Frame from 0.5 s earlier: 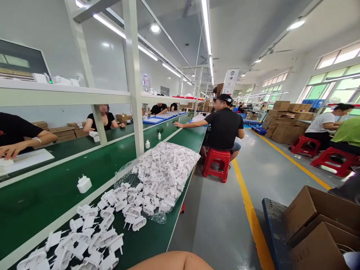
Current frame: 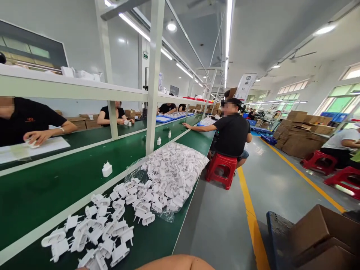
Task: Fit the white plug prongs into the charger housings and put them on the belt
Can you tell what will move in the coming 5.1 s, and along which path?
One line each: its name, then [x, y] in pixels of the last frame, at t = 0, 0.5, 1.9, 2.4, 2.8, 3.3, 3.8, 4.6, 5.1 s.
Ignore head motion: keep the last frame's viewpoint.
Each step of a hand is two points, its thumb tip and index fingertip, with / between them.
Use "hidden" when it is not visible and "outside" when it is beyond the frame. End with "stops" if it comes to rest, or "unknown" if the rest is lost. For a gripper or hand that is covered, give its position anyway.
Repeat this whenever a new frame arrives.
white plug prong cap: hidden hidden outside [61, 261] outside outside outside outside outside

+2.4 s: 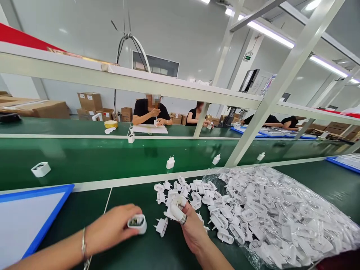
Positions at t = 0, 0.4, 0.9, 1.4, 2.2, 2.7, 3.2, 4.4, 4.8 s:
white charger housing: [137, 224] [142, 229] [133, 232] [134, 233] [188, 163] stops
white charger housing: [40, 170] [40, 170] [40, 170] [40, 170] [92, 181] [125, 188] [135, 227] [141, 228] [140, 229]
white plug prong cap: [176, 206] [145, 214] [133, 226] [138, 228] [189, 159] stops
white plug prong cap: hidden hidden hidden hidden [157, 235] [173, 226] [151, 216] [146, 221] [143, 223]
left hand: [137, 228]/[141, 221] [145, 243]/[149, 232] [148, 246]/[145, 235] [150, 246]/[147, 238] unknown
right hand: [170, 210]/[174, 207] [154, 221]/[158, 215] [157, 234]/[153, 235] [156, 239]/[153, 231] [157, 242]/[161, 236] [148, 231]/[161, 228] [161, 228]/[152, 221] [152, 225]/[150, 215] [150, 227]/[148, 225]

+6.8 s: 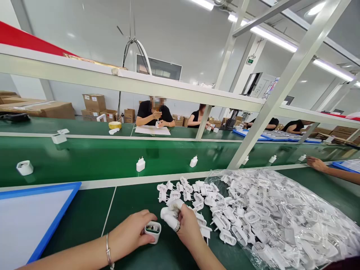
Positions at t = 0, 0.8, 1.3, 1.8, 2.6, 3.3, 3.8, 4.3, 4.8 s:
white charger housing: [152, 231] [150, 228] [149, 223] [156, 226] [147, 163] stops
white charger housing: [25, 168] [25, 168] [25, 168] [25, 168] [92, 167] [154, 226] [151, 223] [152, 226] [156, 226]
white plug prong cap: [168, 213] [150, 222] [151, 218] [157, 221] [147, 158] stops
white plug prong cap: hidden hidden hidden hidden [178, 208] [161, 215] [157, 222] stops
left hand: [151, 242]/[154, 232] [157, 241]/[151, 230] [156, 242]/[150, 230] [154, 233]/[154, 230] [98, 167]/[96, 167] [153, 241]/[153, 233] [153, 241]/[151, 235] [156, 239]/[154, 235] [156, 239]/[156, 232]
right hand: [166, 214]/[169, 216] [159, 228]/[156, 225] [161, 231]/[159, 228] [165, 222]/[160, 219] [172, 217]/[173, 217] [159, 219]/[162, 216] [165, 231]/[159, 227] [162, 233]/[158, 228] [180, 214]/[173, 213]

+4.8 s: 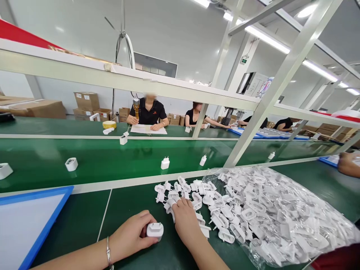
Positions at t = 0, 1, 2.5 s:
white charger housing: [155, 232] [129, 171] [194, 163]
white charger housing: [71, 164] [71, 164] [153, 229]
white plug prong cap: [155, 227] [130, 167] [195, 160]
white plug prong cap: hidden [174, 209] [156, 223]
left hand: [154, 242]/[155, 235] [133, 174]/[131, 172] [154, 243]/[148, 238]
right hand: [179, 214]/[171, 214] [170, 215]/[166, 208] [158, 228]/[154, 225]

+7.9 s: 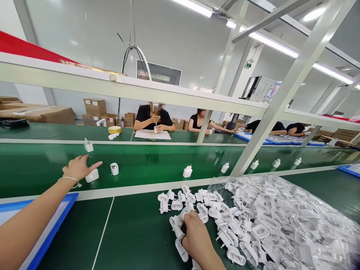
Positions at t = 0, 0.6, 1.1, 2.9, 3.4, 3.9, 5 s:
white charger housing: [114, 169] [140, 197] [155, 249] [157, 245] [156, 246] stops
white plug prong cap: [181, 218] [177, 221] [158, 237] [163, 236] [161, 238] [159, 239] [159, 240]
right hand: [185, 234]/[182, 231] [168, 227]/[172, 215] [164, 238]/[158, 231] unknown

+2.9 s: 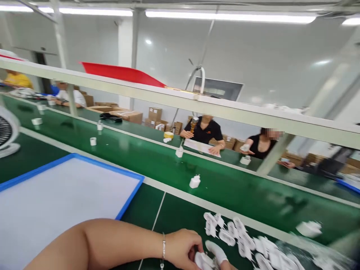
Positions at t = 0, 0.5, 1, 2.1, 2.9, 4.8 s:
white charger housing: [203, 262] [203, 263] [203, 263] [203, 265] [203, 264] [181, 177]
white plug prong cap: [205, 258] [203, 258] [201, 258] [201, 259] [200, 258] [181, 173]

